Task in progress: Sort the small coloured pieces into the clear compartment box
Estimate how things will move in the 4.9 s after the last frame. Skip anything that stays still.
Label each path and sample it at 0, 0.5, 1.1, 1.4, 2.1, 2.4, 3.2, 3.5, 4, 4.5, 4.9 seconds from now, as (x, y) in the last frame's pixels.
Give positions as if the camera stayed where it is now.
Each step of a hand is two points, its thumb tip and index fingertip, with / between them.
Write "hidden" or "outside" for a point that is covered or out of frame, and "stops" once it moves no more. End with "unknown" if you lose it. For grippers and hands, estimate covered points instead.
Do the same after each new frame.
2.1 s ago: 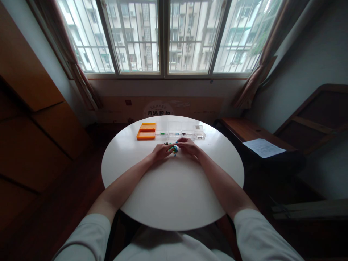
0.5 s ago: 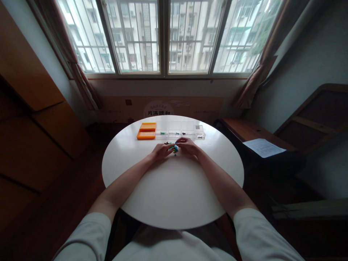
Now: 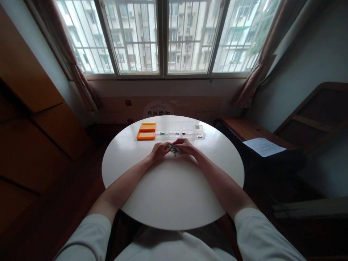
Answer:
small blue piece: (172, 145) (172, 145) (172, 145) (172, 146) (181, 136) (178, 132) stops
left hand: (172, 147)/(172, 145) (172, 148)/(172, 147) (173, 147)/(172, 147) (172, 147)/(172, 147) (171, 145)/(171, 145) (166, 140)/(166, 142) (164, 140)/(165, 138) (163, 142)/(164, 141) (165, 145)/(166, 142) (161, 149)/(162, 145) (160, 150)/(160, 148)
right hand: (174, 147)/(173, 145) (174, 147)/(173, 145) (174, 147)/(173, 146) (174, 147)/(173, 145) (180, 137)/(182, 137) (180, 132)/(180, 132) (178, 145)/(177, 144) (178, 147)/(177, 145) (178, 146)/(176, 146) (178, 149)/(176, 148) (176, 151)/(176, 151)

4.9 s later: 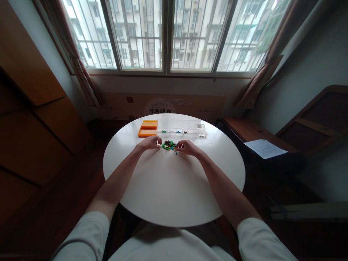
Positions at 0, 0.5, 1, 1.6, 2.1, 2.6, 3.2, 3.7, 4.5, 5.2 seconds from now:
left hand: (160, 148)/(161, 146) (163, 148)/(163, 147) (163, 150)/(164, 148) (162, 150)/(164, 148) (162, 150)/(164, 149) (168, 144)/(169, 144) (171, 143)/(171, 143) (171, 141)/(170, 141) stops
right hand: (177, 150)/(176, 150) (177, 150)/(176, 150) (177, 150)/(176, 150) (177, 150)/(176, 150) (176, 149)/(175, 150) (171, 148)/(170, 149) (171, 143)/(171, 145) (173, 141)/(173, 145) stops

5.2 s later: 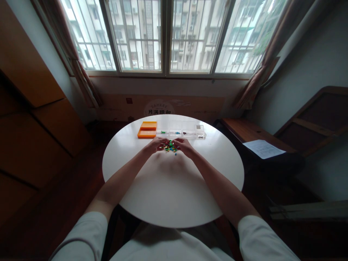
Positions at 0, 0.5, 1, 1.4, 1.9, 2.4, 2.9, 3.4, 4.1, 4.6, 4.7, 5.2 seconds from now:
left hand: (170, 141)/(168, 142) (170, 142)/(168, 143) (170, 142)/(169, 143) (170, 142)/(169, 143) (170, 142)/(169, 143) (170, 142)/(169, 143) (166, 138)/(165, 139) (156, 132)/(154, 133) (158, 128)/(158, 130) (158, 134)/(157, 135) stops
right hand: (173, 141)/(173, 143) (172, 142)/(172, 143) (172, 142)/(172, 143) (172, 142)/(172, 143) (173, 142)/(173, 143) (172, 142)/(173, 143) (172, 142)/(172, 142) (173, 142)/(173, 142) (173, 141)/(173, 142) (179, 146)/(176, 145) stops

